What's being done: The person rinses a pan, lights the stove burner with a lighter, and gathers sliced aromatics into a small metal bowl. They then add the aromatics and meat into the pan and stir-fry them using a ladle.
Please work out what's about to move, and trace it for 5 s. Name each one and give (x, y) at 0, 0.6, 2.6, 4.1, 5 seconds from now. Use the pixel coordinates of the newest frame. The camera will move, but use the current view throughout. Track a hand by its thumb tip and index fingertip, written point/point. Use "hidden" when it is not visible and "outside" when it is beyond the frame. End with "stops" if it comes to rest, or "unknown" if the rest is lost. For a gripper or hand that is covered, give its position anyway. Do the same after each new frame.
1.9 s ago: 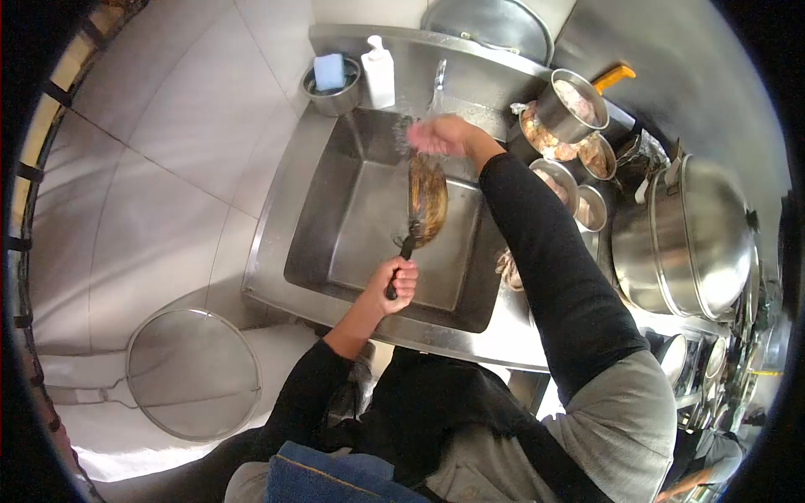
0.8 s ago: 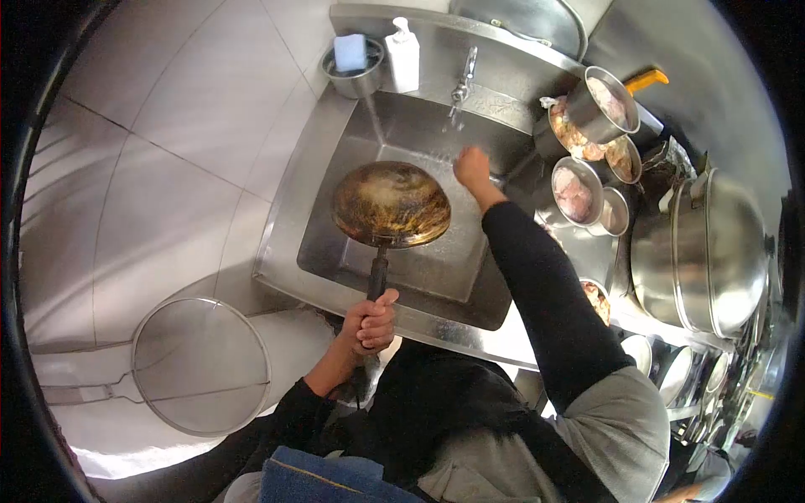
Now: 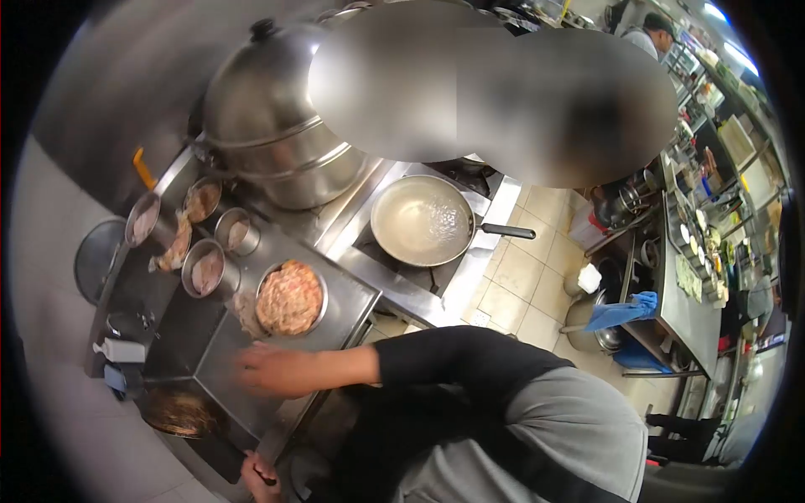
metal frying pan with black handle: (180, 411) (351, 275) (494, 99) stops
left hand: (250, 456)/(250, 460) (336, 423)/(326, 423) (574, 190)/(573, 196) (557, 264)/(560, 274) (578, 230)/(577, 238)
right hand: (267, 379)/(241, 373) (562, 362)/(559, 356) (720, 162)/(722, 163) (539, 115)/(540, 124) (541, 115)/(547, 123)

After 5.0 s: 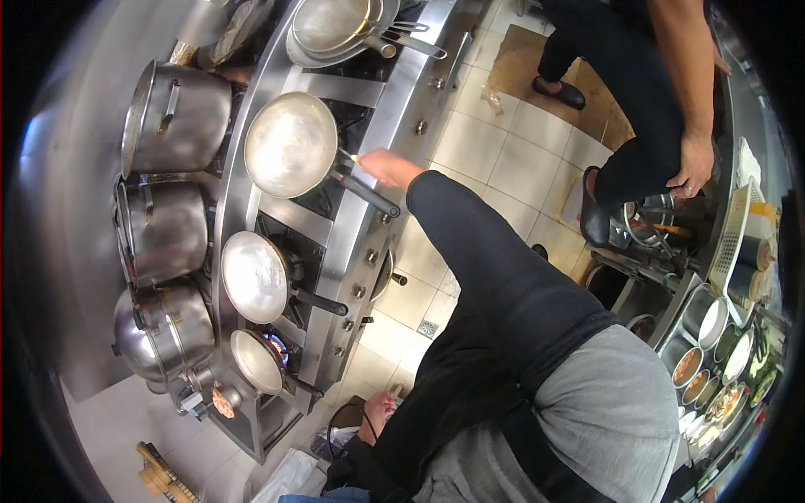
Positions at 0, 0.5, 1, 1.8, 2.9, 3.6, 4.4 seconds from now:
yellow stove lighter: (353, 158) (370, 163) (359, 160) (362, 162) (377, 162) (358, 144) (412, 175)
left hand: (389, 391)/(393, 395) (349, 189)/(373, 192) (337, 219)/(360, 227) (337, 230)/(360, 225) (406, 307)/(422, 315) (381, 358)/(396, 363) (396, 328)/(402, 335)
right hand: (356, 156)/(370, 173) (369, 164)/(368, 166) (354, 153)/(357, 165) (356, 155)/(360, 162) (381, 153)/(377, 165) (356, 136)/(358, 146) (425, 177)/(434, 166)

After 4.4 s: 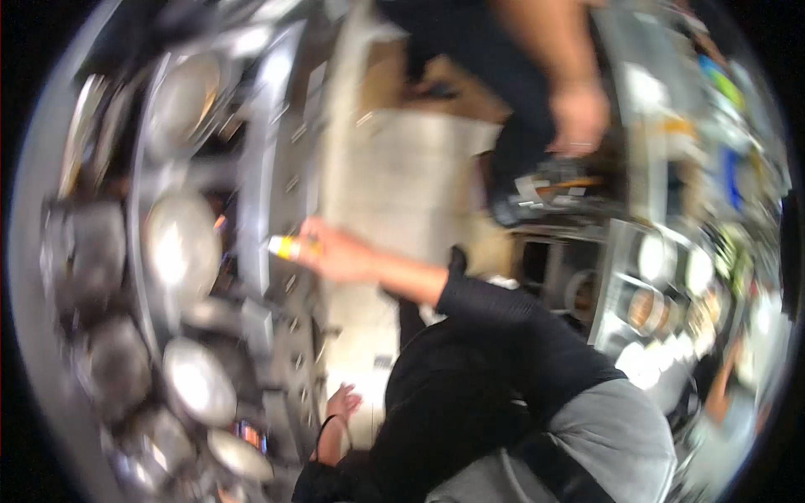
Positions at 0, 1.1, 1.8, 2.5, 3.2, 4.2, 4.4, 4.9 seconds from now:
small steel bowl: hidden hidden outside outside outside (605, 482) stops
left hand: (343, 383)/(353, 386) (364, 317)/(360, 318) (561, 468)/(559, 460) (609, 471)/(610, 468) (637, 489)/(637, 487) (617, 493)/(617, 491) stops

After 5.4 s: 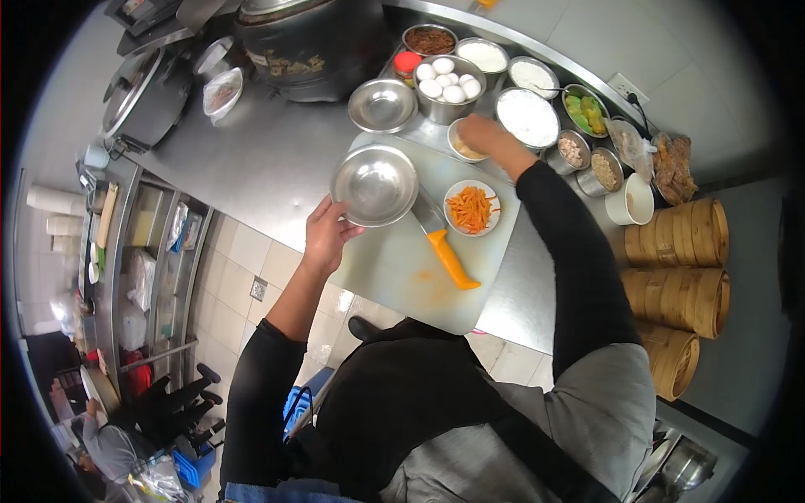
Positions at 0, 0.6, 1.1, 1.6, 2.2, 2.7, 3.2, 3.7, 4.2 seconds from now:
small steel bowl: (375, 185) (391, 180) (415, 183) (309, 244) (259, 298) (224, 405) (229, 446) (219, 469) (211, 498)
white bowl of carrot strips: (472, 207) (472, 207) (472, 207) (471, 206) (476, 148) hidden hidden hidden hidden
pinch of chopped garlic: (467, 145) (464, 122) (409, 202) (315, 256) (245, 329) (221, 427) (223, 450) (214, 472) (209, 499)
left hand: (344, 203)/(350, 193) (358, 195)/(362, 186) (387, 201)/(391, 188) (285, 268)/(291, 254) (239, 351)/(240, 342) (226, 441)/(224, 434) (234, 460)/(234, 458) (224, 480)/(225, 478) outside
right hand: (468, 137)/(467, 135) (463, 129)/(456, 119) (417, 190)/(404, 182) (495, 210)/(493, 216) (451, 137)/(450, 134) (256, 277)/(255, 273) (203, 314)/(206, 313) (192, 396)/(194, 396) (187, 459)/(187, 459)

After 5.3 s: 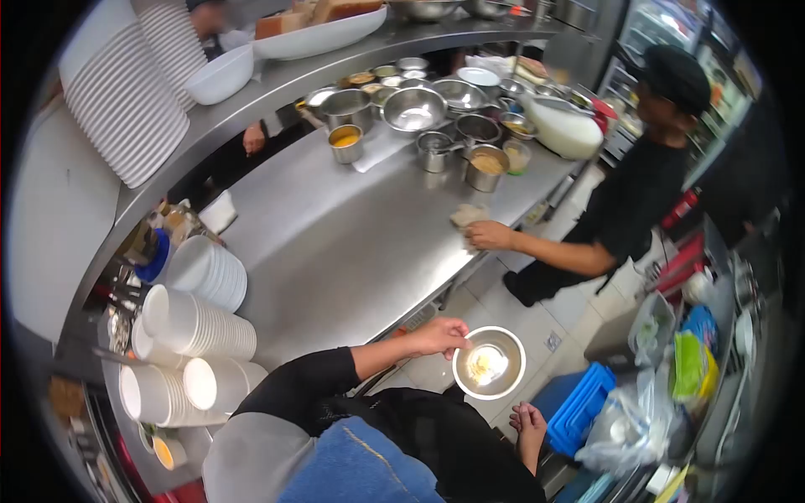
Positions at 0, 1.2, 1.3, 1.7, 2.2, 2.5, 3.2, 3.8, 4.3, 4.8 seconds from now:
small steel bowl: (489, 362) (551, 205) (552, 206) (553, 215) (559, 212) (565, 207) (574, 207) (595, 209) (614, 230) (627, 252)
pinch of chopped garlic: (479, 367) (545, 205) (547, 205) (550, 214) (556, 211) (563, 206) (571, 205) (590, 209) (610, 229) (622, 254)
handful of sliced red onion: hidden hidden hidden hidden hidden hidden hidden hidden (630, 206) (643, 243)
left hand: (470, 344)/(466, 341) (435, 72)/(433, 75) (427, 76)/(424, 78) (413, 89)/(405, 93) (435, 90)/(426, 89) (466, 101)/(456, 97) (459, 89)/(449, 85) (436, 58)/(436, 62) (639, 210)/(626, 212) (643, 233)/(646, 230)
right hand: (524, 408)/(521, 405) (569, 211)/(572, 212) (570, 214)/(573, 213) (568, 224)/(570, 224) (573, 220)/(573, 221) (577, 219)/(577, 223) (584, 220)/(585, 224) (605, 223)/(604, 224) (624, 246)/(624, 247) (636, 267)/(638, 267)

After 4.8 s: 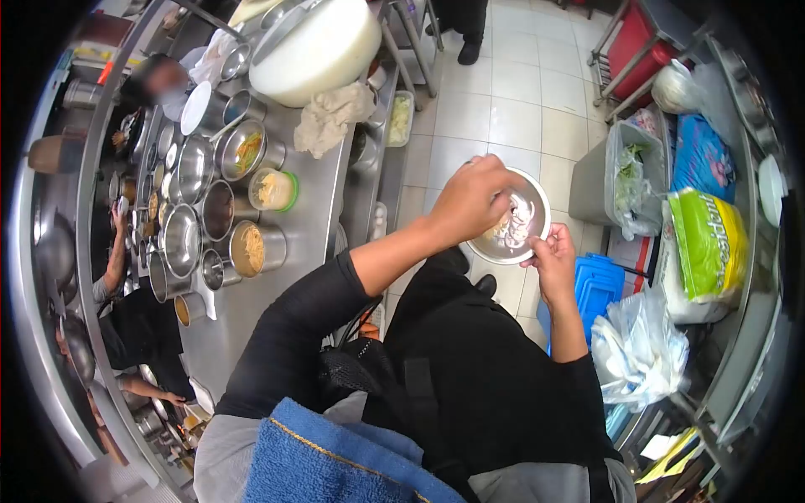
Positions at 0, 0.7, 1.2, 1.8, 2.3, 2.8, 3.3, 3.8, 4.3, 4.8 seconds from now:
small steel bowl: (507, 216) (470, 170) (468, 170) (469, 173) (464, 166) (429, 153) (405, 221) (374, 416) (353, 493) outside
pinch of chopped garlic: (497, 229) (464, 174) (463, 173) (463, 177) (458, 173) (426, 159) hidden hidden hidden hidden
handful of sliced red onion: (517, 221) (475, 167) (473, 166) (474, 170) (469, 164) (433, 150) hidden hidden hidden hidden
handful of sliced green peppers: hidden hidden hidden hidden hidden (390, 148) (404, 224) (378, 438) outside outside
left hand: (511, 194)/(516, 181) (356, 157)/(346, 159) (354, 143)/(343, 135) (352, 143)/(342, 134) (326, 155)/(321, 156) (389, 145)/(389, 143) (387, 225)/(382, 219) (370, 437)/(367, 434) outside outside
right hand: (534, 237)/(540, 232) (493, 170)/(495, 166) (489, 164)/(490, 161) (490, 168)/(490, 164) (484, 162)/(484, 158) (449, 147)/(448, 143) (423, 203)/(418, 196) (377, 401)/(370, 398) (343, 485)/(338, 484) outside

